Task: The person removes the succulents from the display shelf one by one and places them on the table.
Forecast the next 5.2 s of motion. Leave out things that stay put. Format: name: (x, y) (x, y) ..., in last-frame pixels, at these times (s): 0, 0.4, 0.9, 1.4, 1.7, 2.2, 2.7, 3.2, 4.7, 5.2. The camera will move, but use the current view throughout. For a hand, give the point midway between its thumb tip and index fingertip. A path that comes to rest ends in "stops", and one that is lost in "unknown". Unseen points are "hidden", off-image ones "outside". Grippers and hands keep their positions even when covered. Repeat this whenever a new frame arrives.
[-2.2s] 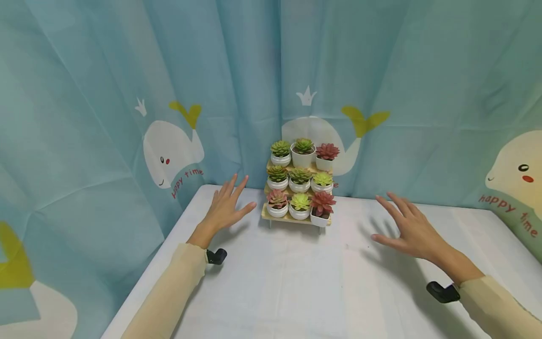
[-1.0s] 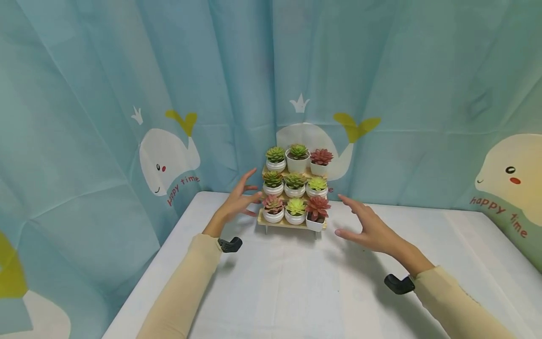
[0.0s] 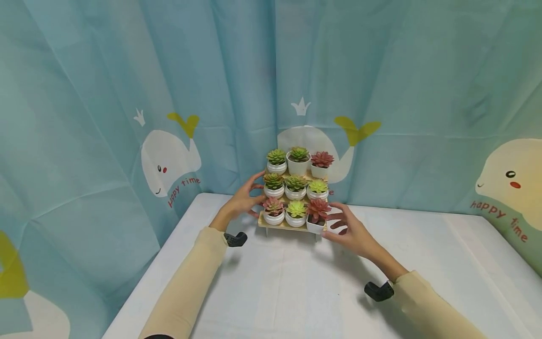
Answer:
red succulent in square white pot: (317, 217) (317, 215) (317, 216) (317, 216) (317, 216) (319, 215) (333, 210) (341, 208) (354, 201) (354, 203)
right hand: (325, 218) (322, 221) (321, 221) (321, 221) (320, 220) (323, 218) (337, 214) (345, 212) (358, 204) (358, 206)

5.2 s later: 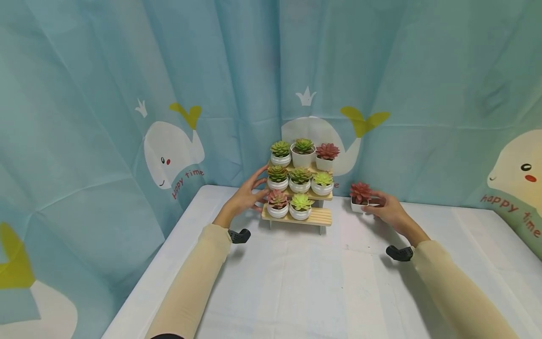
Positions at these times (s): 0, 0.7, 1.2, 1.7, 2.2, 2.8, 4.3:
right hand: (364, 200) (366, 201) (366, 200) (374, 200) (382, 202) (385, 206) (343, 205)

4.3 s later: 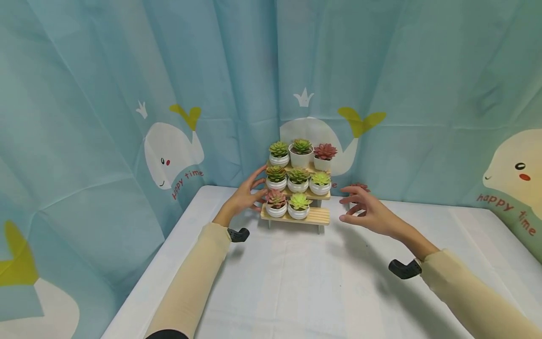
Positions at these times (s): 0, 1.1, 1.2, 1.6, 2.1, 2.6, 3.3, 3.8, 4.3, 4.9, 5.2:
lime green succulent in round white pot: (298, 205) (298, 205) (298, 205) (298, 205) (299, 206) (298, 206) (298, 206) (299, 206) (303, 205) (313, 202) (320, 202)
right hand: (341, 204) (310, 206) (309, 207) (303, 208) (302, 207) (302, 208) (301, 208) (301, 209) (305, 206) (315, 203) (323, 203)

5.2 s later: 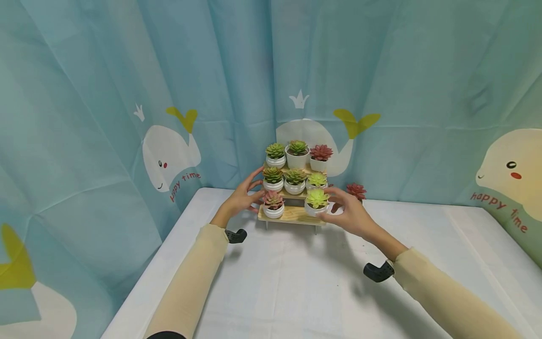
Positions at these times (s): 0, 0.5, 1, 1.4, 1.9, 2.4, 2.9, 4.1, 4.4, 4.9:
lime green succulent in round white pot: (317, 202) (338, 201) (363, 197) (375, 195) (384, 193) (384, 197) (380, 200) stops
right hand: (319, 203) (341, 201) (366, 198) (379, 196) (388, 194) (387, 198) (385, 201) (385, 204) (385, 204) (389, 202)

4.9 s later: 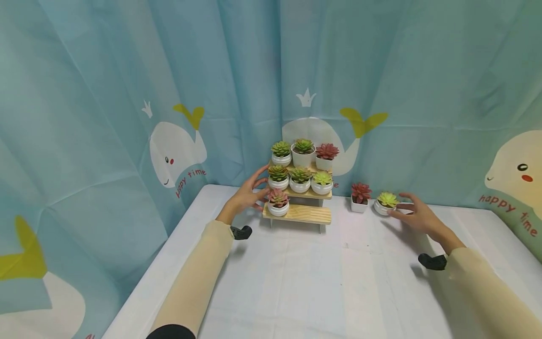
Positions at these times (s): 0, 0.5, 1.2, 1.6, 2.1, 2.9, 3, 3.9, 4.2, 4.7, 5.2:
right hand: (395, 203) (398, 198) (396, 193) (389, 190) (374, 189) (343, 195) (336, 197) (290, 204) (283, 205) stops

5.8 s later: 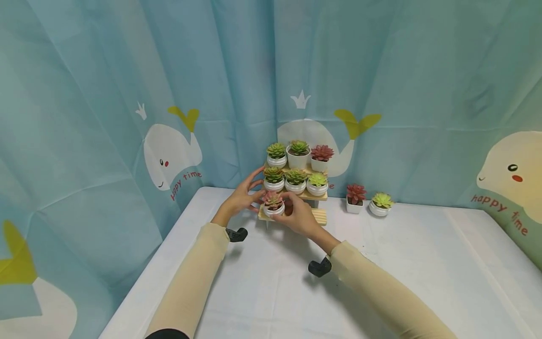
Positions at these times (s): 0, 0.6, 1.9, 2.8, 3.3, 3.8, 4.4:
pink succulent in round white pot: (274, 204) (274, 204) (303, 205) (366, 201) (396, 196) (408, 194) (411, 198)
right hand: (275, 207) (275, 206) (304, 206) (367, 204) (398, 199) (412, 196) (415, 200)

